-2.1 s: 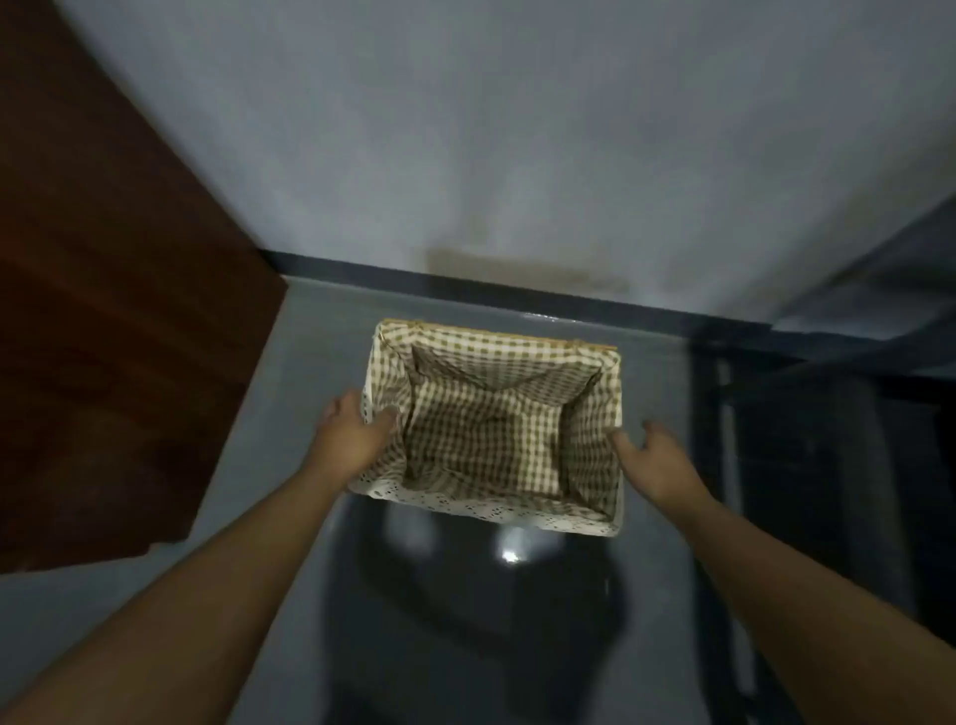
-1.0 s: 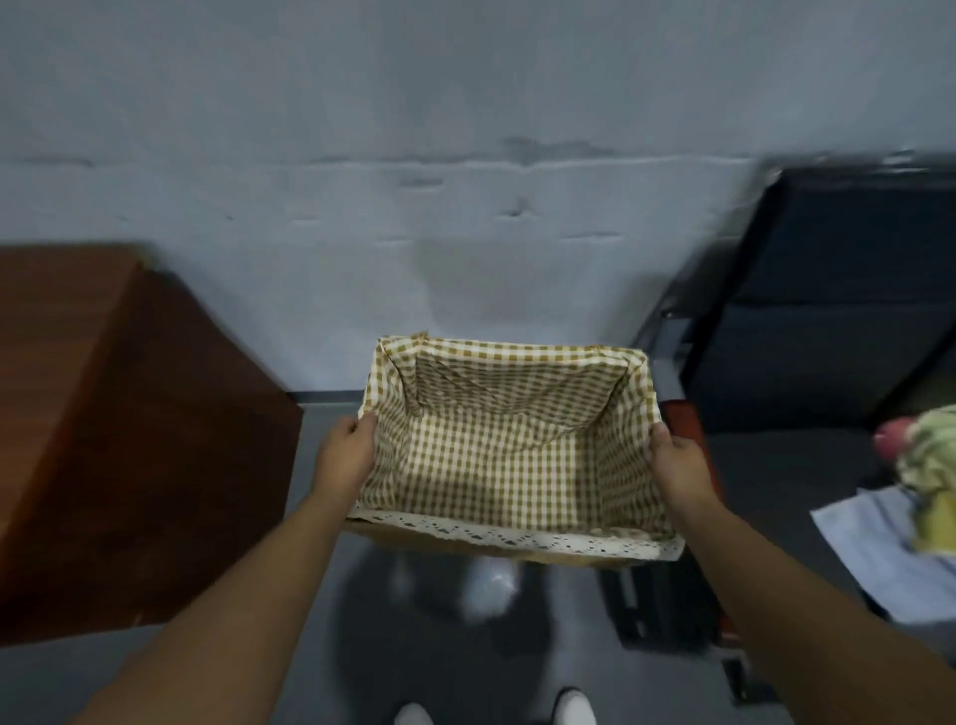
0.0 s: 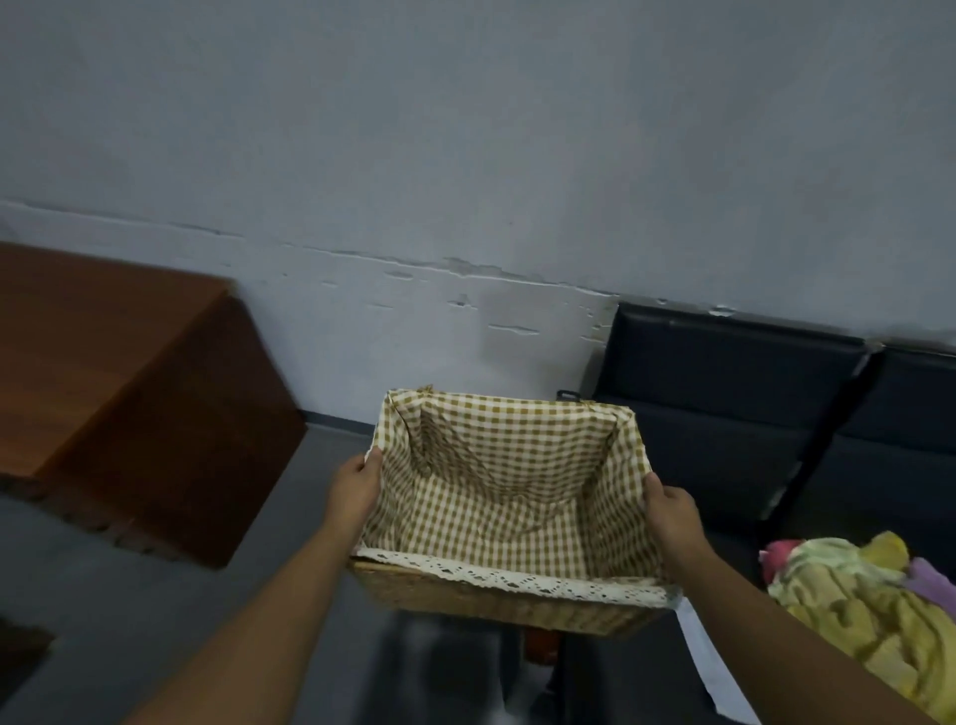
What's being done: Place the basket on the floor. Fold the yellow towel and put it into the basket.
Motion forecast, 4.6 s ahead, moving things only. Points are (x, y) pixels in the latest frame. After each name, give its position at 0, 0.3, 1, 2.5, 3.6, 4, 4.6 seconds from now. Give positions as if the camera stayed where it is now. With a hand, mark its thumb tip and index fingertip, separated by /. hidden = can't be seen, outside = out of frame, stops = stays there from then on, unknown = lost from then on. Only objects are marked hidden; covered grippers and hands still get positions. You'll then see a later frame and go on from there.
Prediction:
wicker basket with checkered lining: (512, 508) (505, 491) outside outside outside hidden hidden
yellow towel: (874, 631) (874, 631) (874, 631) (874, 631) (874, 631) (874, 631) (853, 647)
left hand: (375, 447)/(385, 472) (356, 461)/(369, 489) outside outside (747, 575)/(732, 575) (842, 591)/(835, 589) (877, 600)/(873, 602)
right hand: (653, 475)/(633, 513) (626, 447)/(609, 479) (606, 561)/(595, 575) outside (846, 554)/(840, 540) (906, 604)/(898, 584) (888, 594)/(888, 598)

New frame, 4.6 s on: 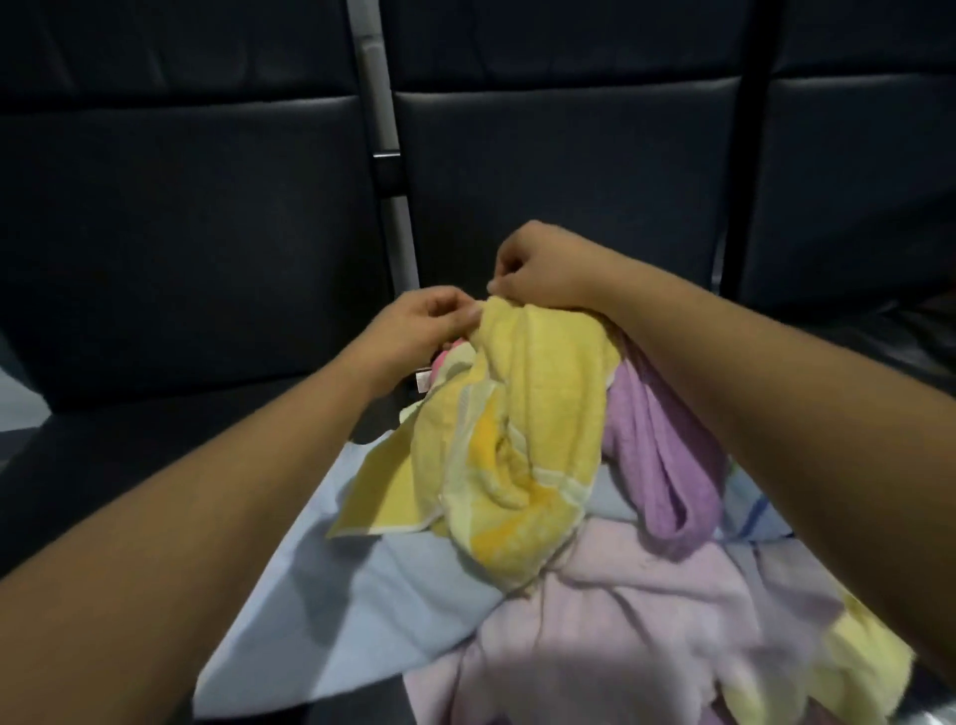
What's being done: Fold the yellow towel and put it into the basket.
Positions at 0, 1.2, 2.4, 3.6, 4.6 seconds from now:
yellow towel: (500, 433) hidden outside (187, 639) (131, 721)
right hand: (488, 285)/(496, 295) outside/(94, 706) (187, 603)/(209, 576) (248, 514)/(301, 466) (252, 585)/(286, 587)

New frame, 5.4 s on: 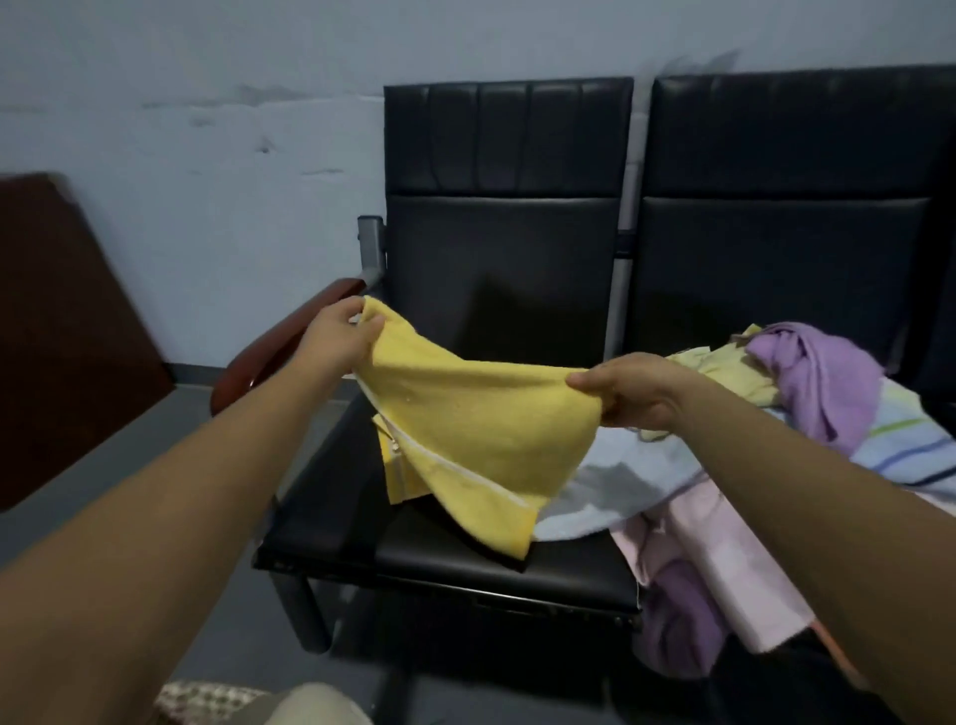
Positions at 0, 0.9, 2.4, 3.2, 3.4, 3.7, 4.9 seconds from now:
yellow towel: (478, 433) (474, 474) (460, 441) (465, 492) (465, 492) (471, 503) (465, 494)
left hand: (384, 313)/(375, 306) (449, 345)/(453, 344) (333, 438)/(339, 429) (396, 476)/(389, 462) (401, 437)/(395, 426) (392, 392)/(390, 383) (385, 401)/(378, 407)
right hand: (565, 379)/(569, 385) (572, 340)/(562, 320) (579, 431)/(585, 428) (531, 438)/(542, 435) (518, 411)/(530, 403) (520, 388)/(531, 381) (559, 400)/(564, 403)

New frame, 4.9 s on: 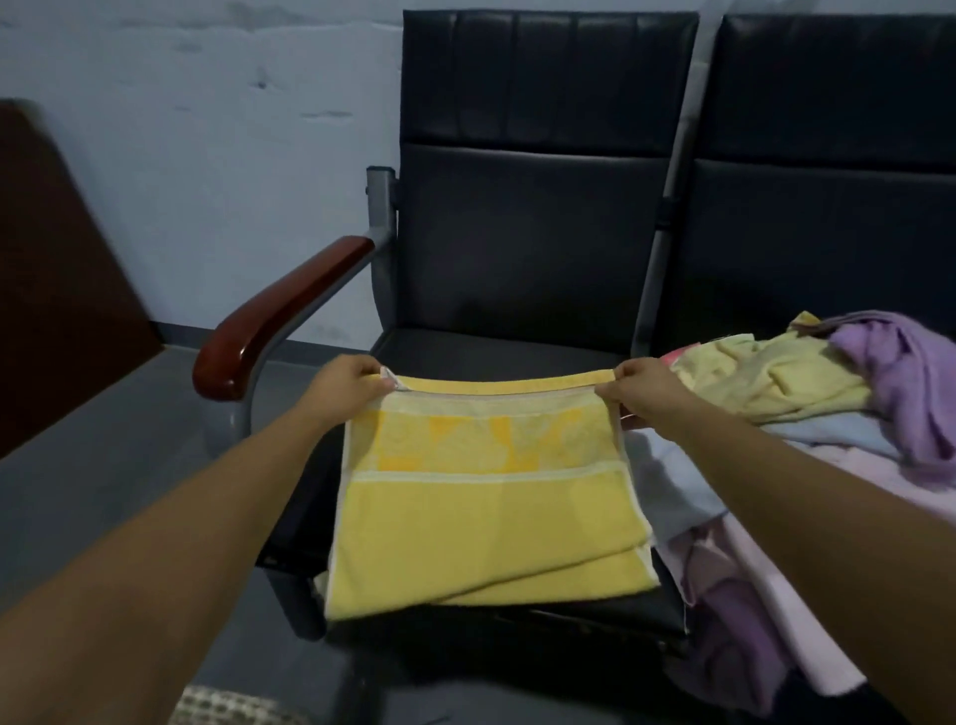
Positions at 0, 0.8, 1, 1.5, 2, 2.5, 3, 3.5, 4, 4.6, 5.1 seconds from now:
yellow towel: (490, 493) (493, 506) (494, 494) (491, 386) (483, 346) (486, 489) (478, 459) (478, 447) (480, 447) (503, 469) (505, 467)
left hand: (396, 380)/(387, 385) (431, 401)/(424, 398) (423, 396)/(417, 392) (370, 257)/(364, 256) (343, 284)/(348, 273) (381, 459)/(364, 457) (362, 410)/(362, 402) (383, 397)/(375, 395) (392, 449)/(372, 449) (489, 432)/(493, 436) (458, 456)/(430, 455)
right hand: (598, 388)/(602, 391) (586, 407)/(596, 406) (597, 397)/(604, 397) (620, 254)/(631, 253) (643, 296)/(659, 294) (620, 419)/(636, 420) (579, 388)/(583, 394) (573, 399)/(578, 393) (451, 482)/(459, 443) (534, 418)/(512, 451) (520, 473)/(507, 448)

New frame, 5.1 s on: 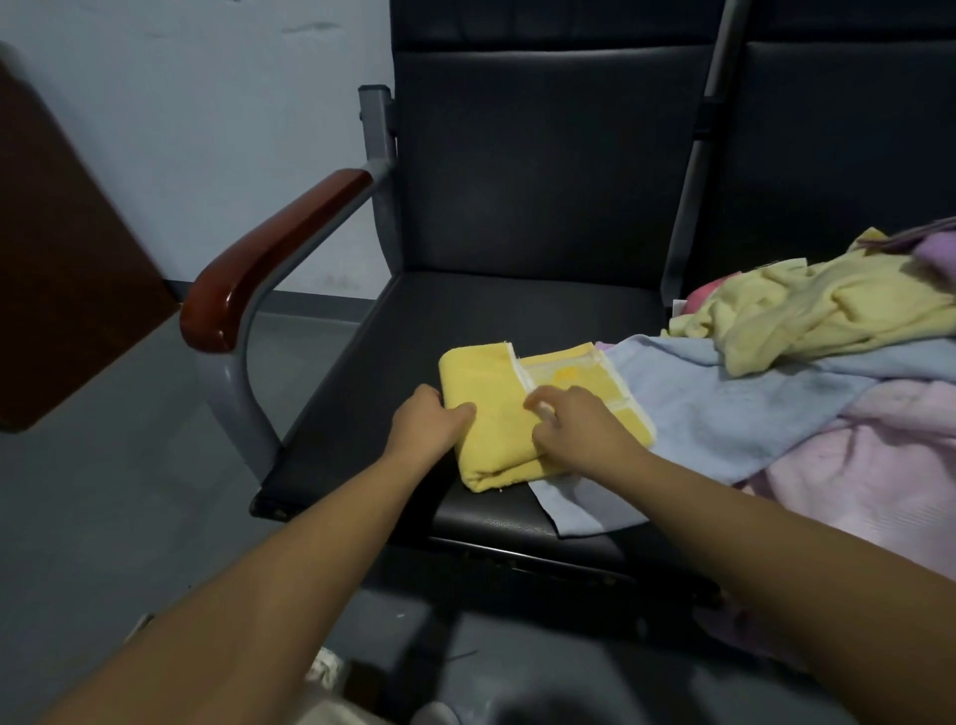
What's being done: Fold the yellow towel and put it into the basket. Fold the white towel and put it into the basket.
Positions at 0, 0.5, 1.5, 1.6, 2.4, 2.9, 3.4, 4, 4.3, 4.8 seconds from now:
yellow towel: (520, 414) (475, 413) (541, 401) (539, 396) (188, 527) (182, 716) outside outside outside hidden
left hand: (470, 404)/(441, 404) (429, 374)/(420, 384) (522, 358)/(520, 387) (512, 347)/(512, 372) (182, 467)/(212, 462) (141, 691)/(172, 667) outside (36, 704)/outside (100, 434)/(106, 456) (592, 359)/(588, 355)
right hand: (536, 421)/(523, 394) (485, 437)/(477, 396) (553, 393)/(538, 351) (551, 385)/(532, 342) (209, 447)/(219, 444) (174, 657)/(199, 633) (213, 707)/(235, 667) (79, 627)/(126, 604) (239, 373)/(274, 354) (722, 360)/(724, 340)

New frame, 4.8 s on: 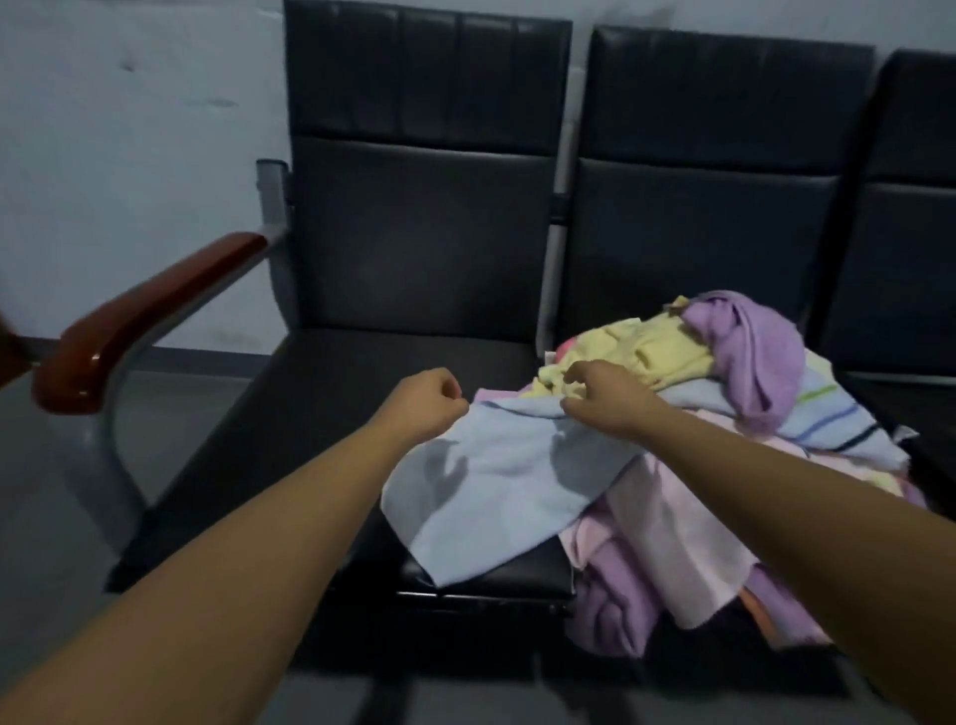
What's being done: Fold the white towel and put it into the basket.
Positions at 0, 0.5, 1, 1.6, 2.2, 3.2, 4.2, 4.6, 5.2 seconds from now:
white towel with colored stripes: (508, 478) (490, 489) (441, 420) (409, 473) (401, 493) (392, 488) (382, 364) (429, 437) (428, 296)
left hand: (462, 404)/(459, 401) (460, 419)/(445, 427) (391, 360)/(374, 366) (364, 406)/(377, 405) (354, 414)/(376, 416) (292, 417)/(303, 408) (152, 165)/(148, 127) (254, 204)/(261, 190) (263, 158)/(265, 123)
right hand: (564, 400)/(568, 384) (546, 405)/(547, 408) (529, 334)/(522, 327) (487, 459)/(484, 452) (442, 404)/(464, 442) (479, 426)/(484, 443) (544, 171)/(522, 160) (522, 304)/(485, 305) (573, 144)/(566, 138)

